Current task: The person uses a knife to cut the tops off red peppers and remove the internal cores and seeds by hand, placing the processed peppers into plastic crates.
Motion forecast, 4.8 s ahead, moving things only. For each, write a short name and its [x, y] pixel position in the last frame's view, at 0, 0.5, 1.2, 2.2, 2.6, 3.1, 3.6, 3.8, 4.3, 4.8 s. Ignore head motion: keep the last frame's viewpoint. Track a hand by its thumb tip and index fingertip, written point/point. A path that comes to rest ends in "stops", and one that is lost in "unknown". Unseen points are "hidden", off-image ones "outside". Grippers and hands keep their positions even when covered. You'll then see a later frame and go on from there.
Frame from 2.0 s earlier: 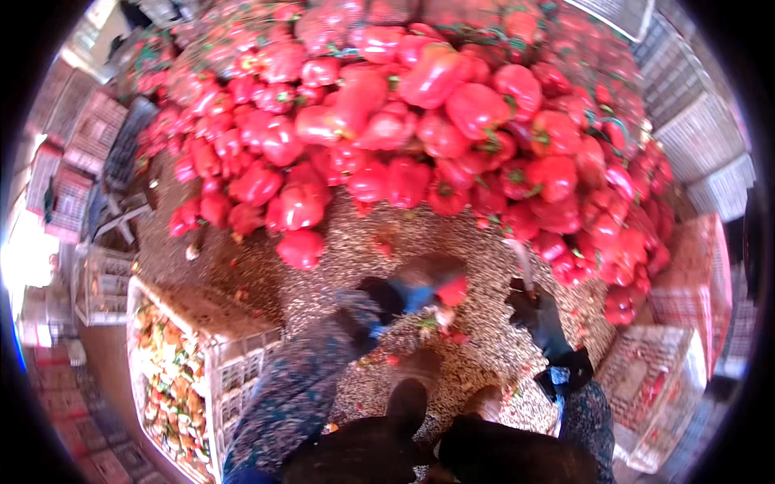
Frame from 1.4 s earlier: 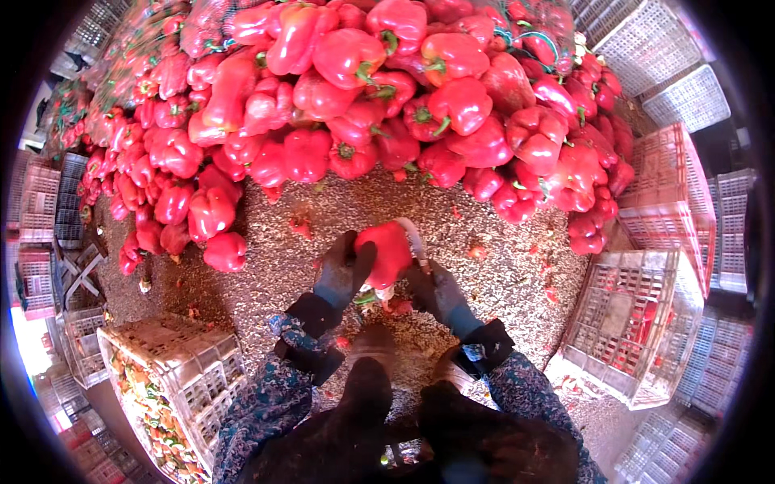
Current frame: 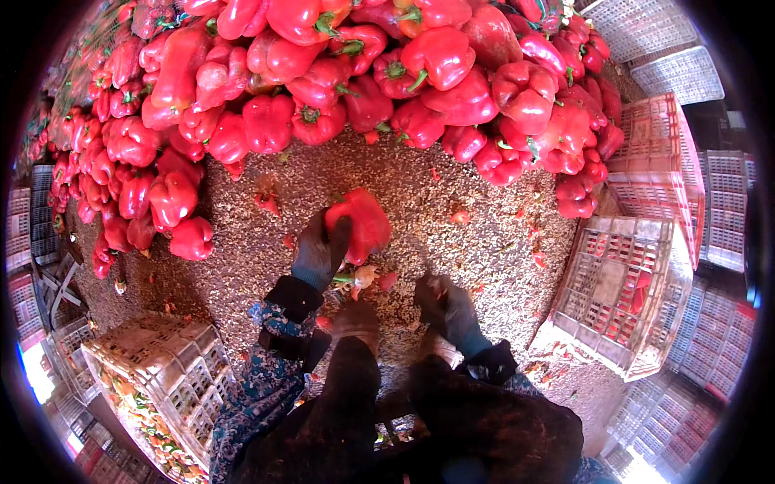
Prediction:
curved knife: [425, 266] [379, 198] [401, 228] [417, 228] [424, 228] [461, 231] [446, 253] [471, 260] [428, 223] [426, 214]
large red bell pepper: [360, 224] [355, 209] [365, 263] [416, 242] [400, 271] [384, 256] [372, 271] [341, 247] [379, 259] [383, 273]
pepper core with green stem: hidden hidden hidden hidden hidden [431, 259] [424, 279] [438, 290] [418, 209] [418, 209]
left hand: [348, 220]/[340, 212] [359, 215]/[331, 192] [366, 278]/[345, 235] [399, 303]/[398, 266] [377, 275]/[378, 226] [385, 287]/[351, 217] [352, 268]/[351, 231] [312, 238]/[330, 217] [346, 257]/[375, 244] [378, 294]/[372, 240]
right hand: [417, 291]/[422, 286] [370, 233]/[379, 207] [393, 280]/[384, 244] [456, 249]/[425, 242] [419, 288]/[400, 267] [421, 267]/[416, 258] [418, 298]/[410, 272] [436, 296]/[426, 269] [407, 270]/[407, 233] [406, 249]/[400, 230]

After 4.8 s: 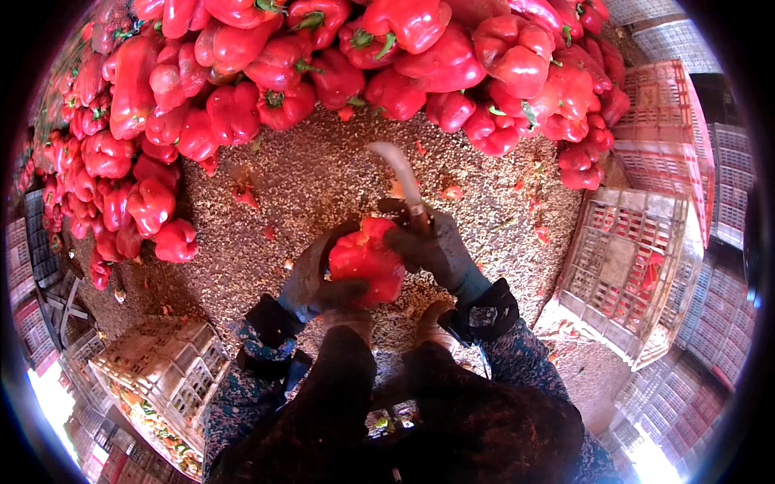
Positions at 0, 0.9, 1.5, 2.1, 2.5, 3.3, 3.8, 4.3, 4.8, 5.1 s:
curved knife: [411, 194] [409, 209] [405, 257] [382, 272] [388, 262] [383, 284] [353, 276] [400, 238] [581, 263] [701, 357]
large red bell pepper: [367, 261] [368, 271] [368, 262] [364, 252] [342, 271] [322, 266] [326, 275] [345, 277] [510, 282] [681, 322]
red pepper half: hidden hidden hidden [366, 241] [361, 226] [365, 179] [365, 179] [365, 179] [365, 179] [368, 186]
left hand: [362, 286]/[355, 226] [366, 293]/[345, 260] [356, 278]/[350, 255] [354, 277]/[348, 262] [343, 289]/[335, 261] [334, 287]/[319, 248] [360, 303]/[329, 252] [320, 272]/[336, 254] [365, 216]/[356, 189] [362, 206]/[356, 180]
right hand: [390, 235]/[384, 213] [391, 235]/[391, 220] [408, 283]/[411, 266] [404, 293]/[404, 262] [414, 287]/[412, 264] [381, 304]/[388, 269] [388, 295]/[384, 265] [391, 295]/[385, 243] [549, 299]/[540, 274] [677, 359]/[686, 344]

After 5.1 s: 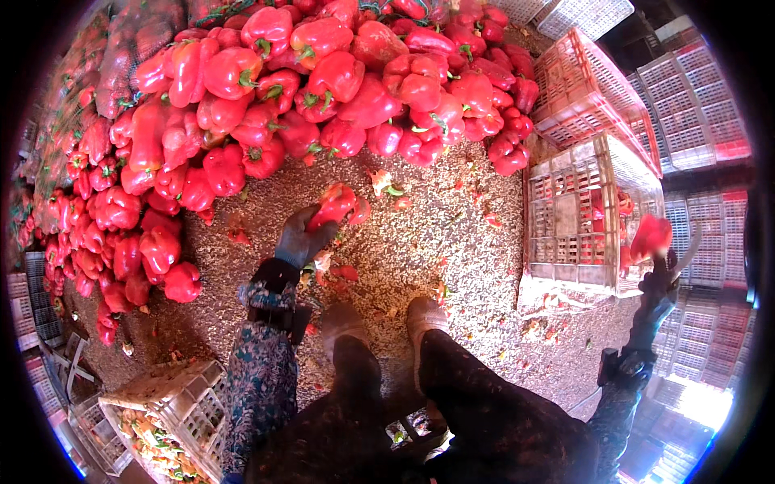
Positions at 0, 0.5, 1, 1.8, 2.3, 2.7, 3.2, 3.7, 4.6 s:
curved knife: [687, 254] [391, 266] [458, 224] [541, 254] [588, 214] [466, 166] [465, 187] [458, 179] [463, 209]
red pepper half: [333, 206] [393, 254] [385, 272] [491, 289] hidden hidden hidden hidden hidden
small red pepper scrap: [360, 212] [360, 212] [360, 212] [360, 212] [351, 208] [351, 217] [383, 227] [398, 232] [406, 212]
left hand: [334, 229]/[326, 212] [390, 276]/[391, 264] [374, 294]/[371, 278] [384, 231]/[370, 213] [353, 219]/[349, 207] [353, 224]/[349, 204] [378, 219]/[388, 219] [394, 222]/[406, 227] [389, 193]/[413, 189]
right hand: [662, 269]/[667, 254] [415, 286]/[417, 250] [457, 244]/[454, 221] [519, 292]/[511, 278] [576, 236]/[583, 220] [486, 174]/[480, 154] [478, 201]/[470, 175] [472, 187]/[471, 158] [452, 210]/[460, 180]

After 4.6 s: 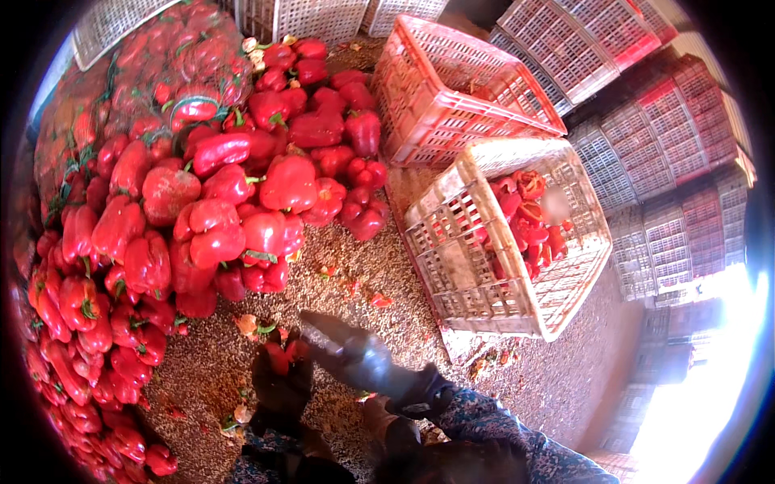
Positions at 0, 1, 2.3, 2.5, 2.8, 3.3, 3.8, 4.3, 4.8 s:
curved knife: [325, 340] [353, 340] [255, 353] [257, 354] [263, 366] [278, 369] [313, 381] [272, 367] [285, 356]
squat red bell pepper: [160, 459] [164, 456] [246, 359] [246, 356] [247, 357] [248, 353] [257, 366] [266, 381] [266, 391]
left hand: [255, 348]/[276, 329] [157, 457]/[148, 462] [240, 360]/[222, 349] [238, 359]/[221, 349] [237, 354]/[228, 349] [237, 350]/[225, 345] [258, 369]/[228, 352] [280, 389]/[248, 362] [259, 406]/[242, 373]
right hand: [315, 345]/[308, 311] [343, 368]/[341, 358] [270, 376]/[275, 370] [269, 374]/[272, 364] [280, 387]/[280, 374] [286, 382]/[282, 369] [317, 393]/[323, 396] [273, 403]/[274, 361] [293, 382]/[277, 359]

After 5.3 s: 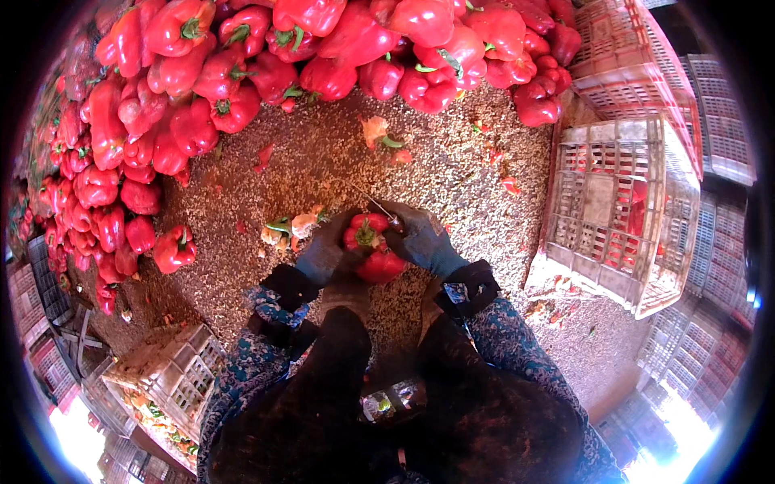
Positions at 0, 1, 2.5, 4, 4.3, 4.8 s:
curved knife: [383, 211] [430, 193] [405, 241] [705, 291] [508, 213] [403, 191]
squat red bell pepper: [373, 246] [395, 232] [379, 210] hidden hidden hidden
blocky red bell pepper: [174, 249] [174, 249] [174, 249] [174, 249] [177, 250] [328, 152]
left hand: [368, 250]/[359, 214] [373, 254]/[371, 208] [341, 234]/[328, 203] [584, 207]/[566, 144] [171, 214]/[147, 215] [315, 167]/[305, 159]
right hand: [390, 232]/[377, 201] [389, 222]/[396, 219] [399, 259]/[397, 242] [685, 276]/[693, 252] [488, 229]/[492, 195] [396, 220]/[396, 205]

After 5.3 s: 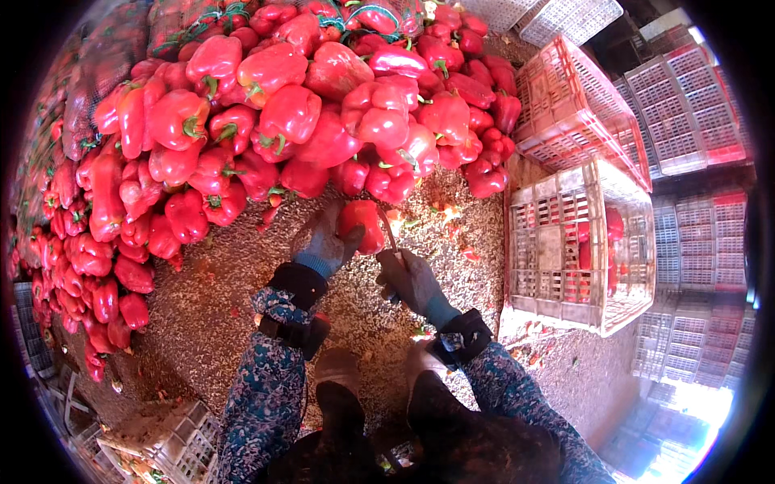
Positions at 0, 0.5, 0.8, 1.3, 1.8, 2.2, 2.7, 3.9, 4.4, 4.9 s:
curved knife: [392, 240] [369, 245] [367, 255] [364, 270] [361, 283] [381, 244] [383, 242] [406, 220] [380, 276] [353, 272]
blocky red bell pepper: [361, 226] [342, 241] [338, 241] [353, 241] [340, 243] [357, 241] [351, 249] [353, 279] [377, 309] [339, 309]
left hand: [359, 229]/[342, 200] [341, 247]/[309, 222] [337, 242]/[323, 223] [346, 245]/[327, 222] [334, 237]/[318, 218] [355, 237]/[340, 216] [350, 261]/[340, 227] [333, 293]/[346, 261] [367, 356]/[383, 327] [341, 305]/[329, 284]
right hand: [385, 257]/[382, 261] [364, 258]/[357, 270] [361, 259]/[355, 263] [379, 264]/[365, 278] [364, 304]/[365, 313] [374, 263]/[382, 251] [360, 253]/[366, 234] [399, 241]/[392, 243] [395, 295]/[390, 299] [345, 307]/[346, 294]

